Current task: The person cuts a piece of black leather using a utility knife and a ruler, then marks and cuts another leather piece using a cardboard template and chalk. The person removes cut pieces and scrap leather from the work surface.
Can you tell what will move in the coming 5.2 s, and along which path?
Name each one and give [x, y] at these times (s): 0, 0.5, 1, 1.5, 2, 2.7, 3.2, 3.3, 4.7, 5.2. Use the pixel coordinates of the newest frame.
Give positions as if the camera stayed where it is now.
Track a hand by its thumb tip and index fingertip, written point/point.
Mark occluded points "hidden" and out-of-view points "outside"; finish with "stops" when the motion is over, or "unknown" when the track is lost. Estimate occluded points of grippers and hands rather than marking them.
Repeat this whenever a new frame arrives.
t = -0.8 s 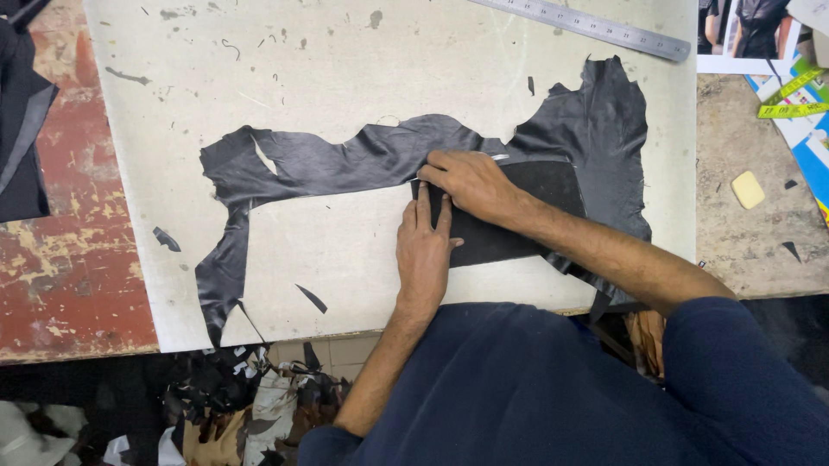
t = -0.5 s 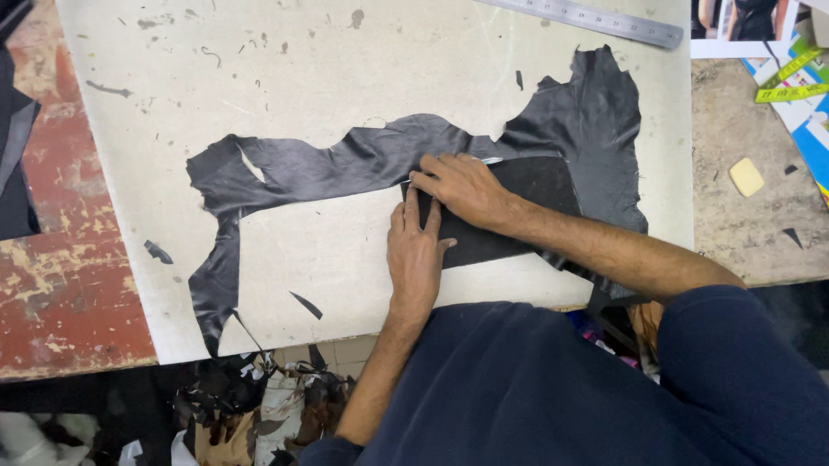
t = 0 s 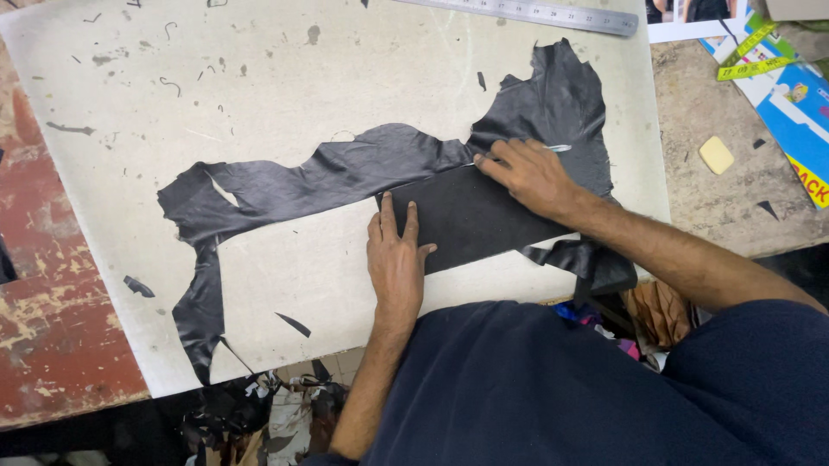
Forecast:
rectangular black leather piece: [469, 217] [469, 210] [469, 201] [336, 10] [253, 23] stops
long irregular black leather offcut: [389, 158] [389, 158] [389, 158] [389, 158] [380, 151] [537, 172] [455, 179] [457, 178] hidden outside
teal utility knife: [552, 149] [566, 159] [563, 208] [575, 212] [669, 179] stops
left hand: [435, 250]/[411, 206] [410, 233]/[377, 211] [406, 226]/[397, 221] outside [218, 176]/[177, 168] [463, 118]/[456, 120] [244, 226]/[241, 224] [346, 225]/[348, 226] unknown
right hand: [497, 169]/[481, 159] [584, 178]/[572, 155] [547, 212]/[556, 190] [572, 218]/[580, 197] [664, 195]/[689, 168] [613, 134]/[612, 119] [581, 262]/[594, 238] [564, 248]/[575, 226] [587, 249]/[589, 239] unknown

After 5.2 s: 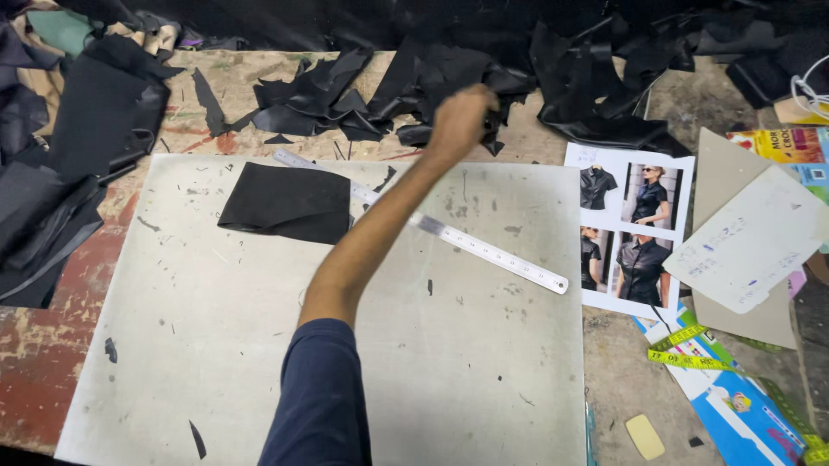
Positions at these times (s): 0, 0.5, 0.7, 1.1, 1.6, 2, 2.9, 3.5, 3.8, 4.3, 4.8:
jagged black leather scrap: [313, 101] [326, 95] [236, 108] [367, 439] [375, 445] [342, 398] [376, 316] [460, 433] [560, 151] [579, 101] hidden
left hand: [482, 102]/[500, 96] [291, 67]/[297, 63] [124, 92]/[144, 93] outside [361, 384]/[356, 375] [195, 378]/[223, 361] [363, 360]/[345, 326] [445, 432]/[460, 409] [394, 409]/[402, 382] [404, 405]/[411, 383] [440, 443]/[448, 424]

